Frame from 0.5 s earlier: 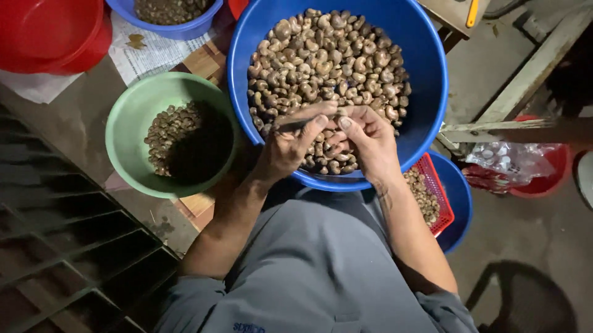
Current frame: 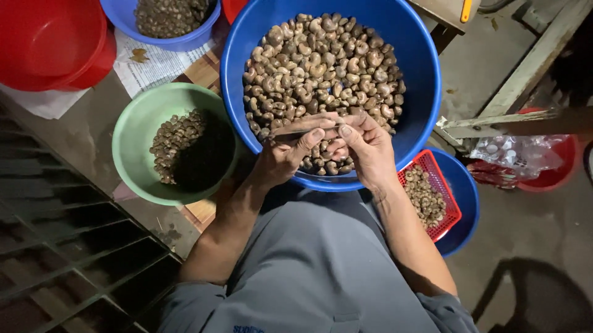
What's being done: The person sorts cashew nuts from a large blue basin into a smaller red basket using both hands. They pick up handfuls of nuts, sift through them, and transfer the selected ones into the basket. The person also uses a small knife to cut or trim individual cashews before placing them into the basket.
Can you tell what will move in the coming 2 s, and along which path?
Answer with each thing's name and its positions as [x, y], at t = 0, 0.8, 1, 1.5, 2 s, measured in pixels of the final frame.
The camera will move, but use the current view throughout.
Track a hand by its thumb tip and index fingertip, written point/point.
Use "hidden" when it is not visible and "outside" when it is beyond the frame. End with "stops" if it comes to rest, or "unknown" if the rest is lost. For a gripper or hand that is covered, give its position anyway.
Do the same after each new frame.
cashew nut: [337, 127] [334, 133] [338, 133] [455, 160] hidden
left hand: [322, 130]/[332, 122] [329, 131]/[336, 125] [329, 132]/[336, 126] [327, 116]/[336, 110] [321, 121]/[329, 113]
right hand: [345, 128]/[341, 121] [334, 134]/[344, 125] [331, 132]/[345, 127] [439, 152]/[447, 155] [497, 115]/[521, 110]

